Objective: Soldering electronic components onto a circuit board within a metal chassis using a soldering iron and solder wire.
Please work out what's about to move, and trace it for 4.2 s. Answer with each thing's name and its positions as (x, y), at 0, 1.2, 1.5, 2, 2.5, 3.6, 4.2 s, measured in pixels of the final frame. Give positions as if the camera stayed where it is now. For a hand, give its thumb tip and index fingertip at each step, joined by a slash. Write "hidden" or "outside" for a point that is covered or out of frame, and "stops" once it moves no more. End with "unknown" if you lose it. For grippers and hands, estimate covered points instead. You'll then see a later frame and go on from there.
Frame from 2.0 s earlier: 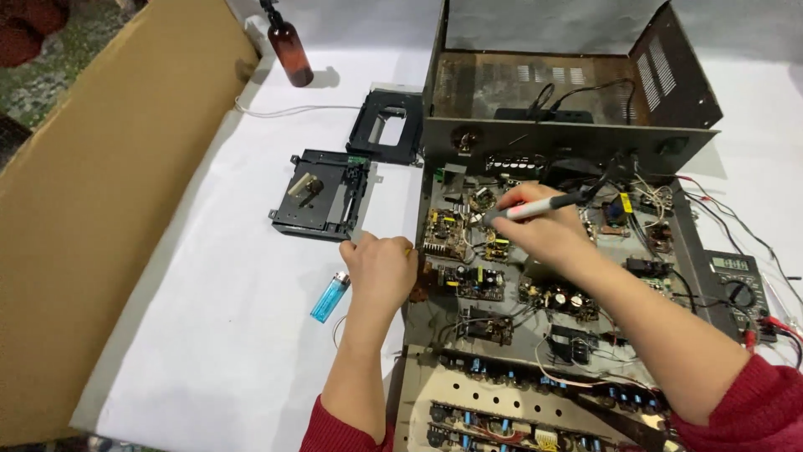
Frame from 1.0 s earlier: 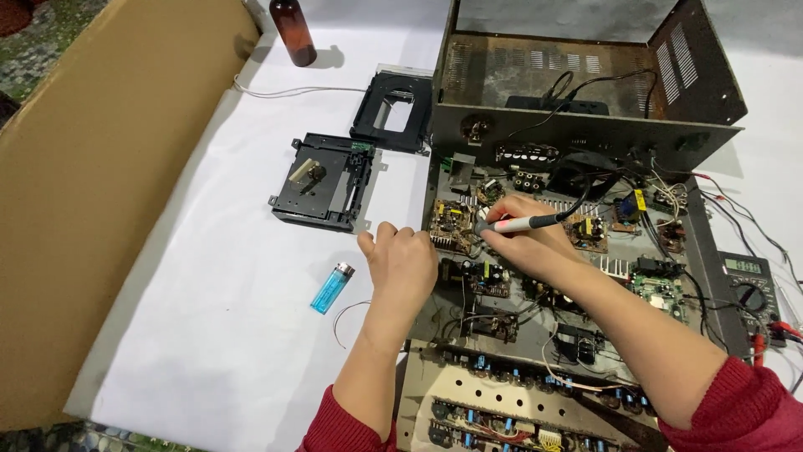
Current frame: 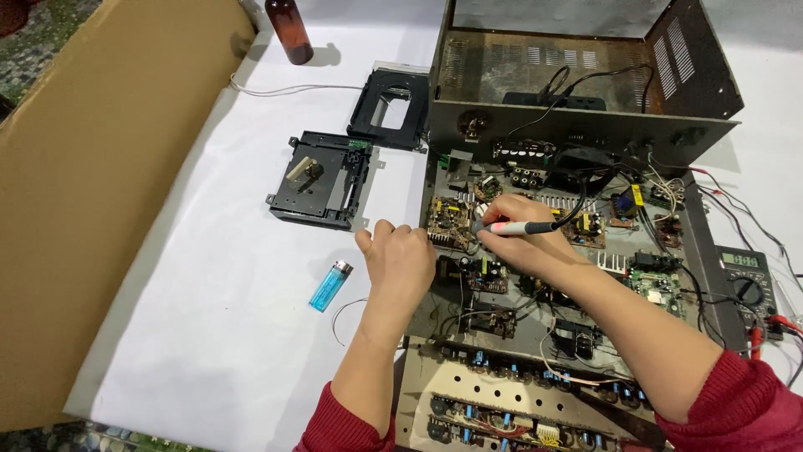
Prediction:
white and gray soldering iron: (507, 229) (504, 232) (505, 227) (500, 231) (500, 232) (495, 221) (473, 222)
left hand: (422, 244)/(420, 250) (421, 247)/(419, 250) (413, 241)/(415, 247) (413, 241)/(416, 251) (412, 241)/(418, 252) (398, 239)/(403, 245) (397, 239)/(400, 247)
right hand: (481, 229)/(486, 224) (480, 231)/(485, 229) (481, 229)/(482, 224) (477, 229)/(479, 224) (478, 232)/(480, 228) (468, 228)/(474, 220) (453, 226)/(455, 221)

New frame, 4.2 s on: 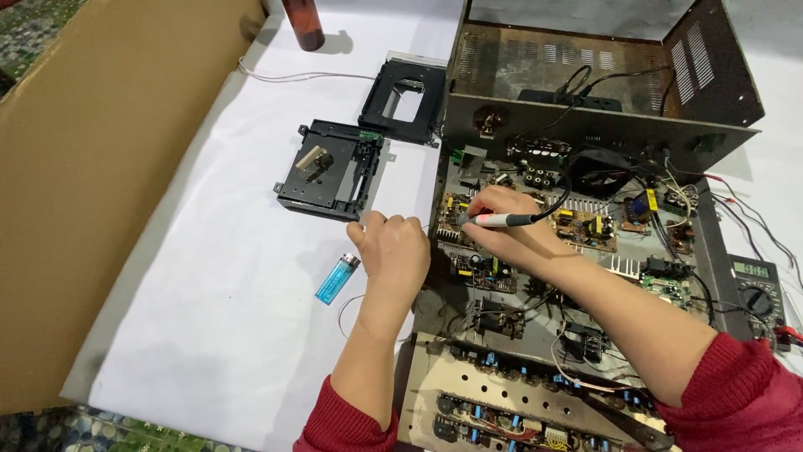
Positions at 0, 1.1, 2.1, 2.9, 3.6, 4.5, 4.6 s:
white and gray soldering iron: (489, 220) (488, 230) (710, 227) (671, 209) (627, 217) (620, 201) (617, 202)
thin solder wire: (429, 226) hidden (458, 248) (550, 203) (541, 212) hidden hidden
left hand: (408, 234)/(411, 242) (409, 237)/(413, 243) (447, 248)/(443, 266) (533, 210)/(522, 215) (522, 209)/(514, 217) (518, 208)/(512, 223) (517, 208)/(512, 224)
right hand: (469, 223)/(471, 219) (466, 227)/(469, 225) (655, 235)/(660, 227) (633, 218)/(638, 205) (608, 221)/(603, 216) (595, 208)/(605, 209) (594, 210)/(601, 211)

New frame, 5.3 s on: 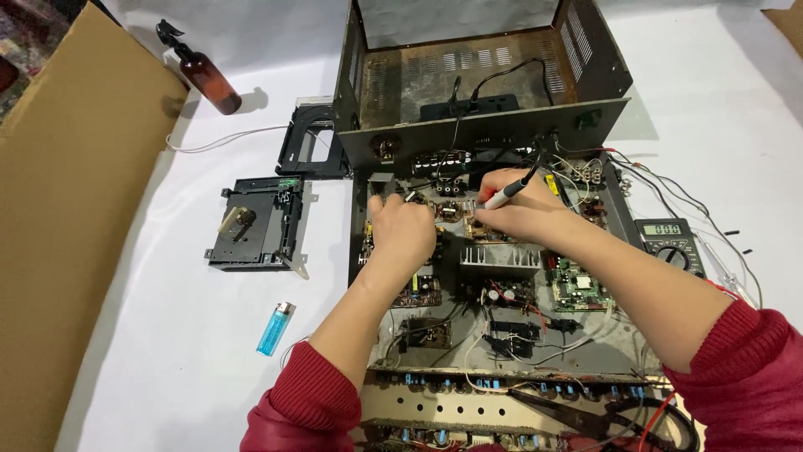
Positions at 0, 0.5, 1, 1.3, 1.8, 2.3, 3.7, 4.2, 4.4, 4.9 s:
white and gray soldering iron: (496, 200) (495, 198) (494, 200) (491, 204) (487, 204) (483, 207) (496, 187) (477, 193) (473, 196) (468, 197)
left hand: (417, 224)/(418, 240) (411, 226)/(411, 238) (413, 227)/(412, 239) (409, 232)/(411, 244) (408, 228)/(409, 242) (405, 231)/(406, 245) (390, 219)/(394, 230) (378, 222)/(385, 231) stops
right hand: (477, 215)/(485, 209) (470, 215)/(480, 206) (468, 214)/(478, 207) (467, 218)/(475, 210) (465, 214)/(471, 208) (465, 216)/(467, 210) (471, 200)/(474, 191) (452, 204)/(452, 192) (449, 209)/(451, 195) (445, 211)/(447, 197)

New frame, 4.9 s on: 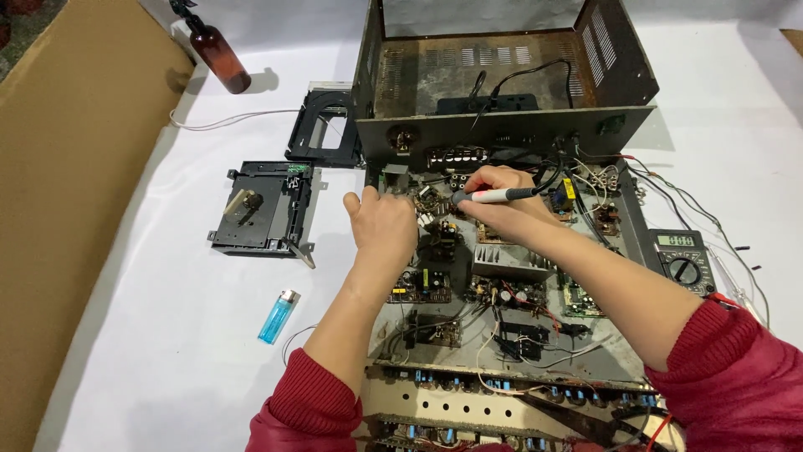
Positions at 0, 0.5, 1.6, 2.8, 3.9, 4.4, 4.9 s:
white and gray soldering iron: (488, 196) (486, 194) (480, 188) (456, 187) (456, 187) (463, 181) (454, 174)
left hand: (393, 215)/(401, 227) (393, 214)/(400, 230) (371, 227)/(373, 231) (372, 225)/(374, 231) (373, 226)/(374, 235) (366, 228)/(368, 232) (365, 221)/(365, 225)
right hand: (464, 208)/(466, 194) (462, 207)/(464, 193) (452, 202)/(454, 191) (432, 205)/(434, 195) (433, 203)/(434, 192) (431, 199)/(435, 188) (428, 192)/(430, 179)

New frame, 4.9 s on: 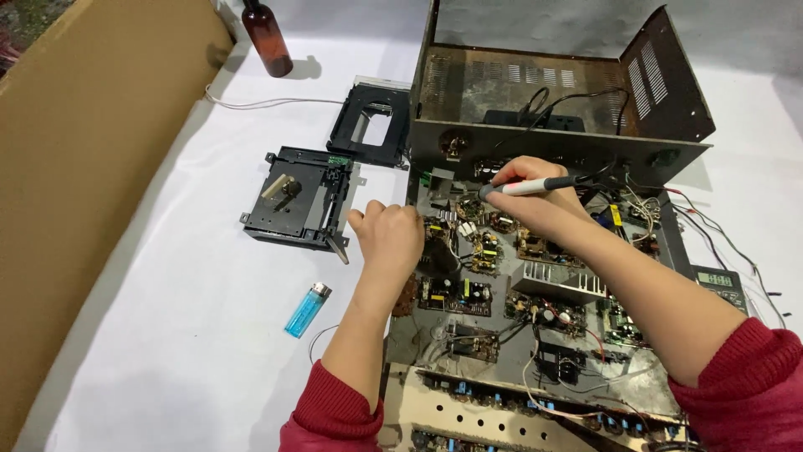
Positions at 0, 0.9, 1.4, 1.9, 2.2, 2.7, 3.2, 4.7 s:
white and gray soldering iron: (521, 187) (483, 193) (510, 186) (501, 211) (480, 215) (464, 204) (452, 188) (447, 199)
thin solder wire: (427, 215) (416, 216) (410, 217) (400, 232) (405, 237) hidden hidden (392, 236)
left hand: (410, 223)/(410, 228) (409, 224)/(413, 230) (403, 223)/(402, 221) (381, 243)/(384, 242) (383, 241)/(387, 247) (383, 245)/(389, 253) (381, 245)/(387, 253) (356, 254)/(371, 266)
right hand: (491, 202)/(494, 189) (469, 198)/(470, 195) (480, 200)/(485, 191) (476, 230)/(472, 214) (459, 229)/(456, 216) (438, 226)/(443, 217) (429, 210)/(439, 206) (425, 219)/(433, 217)

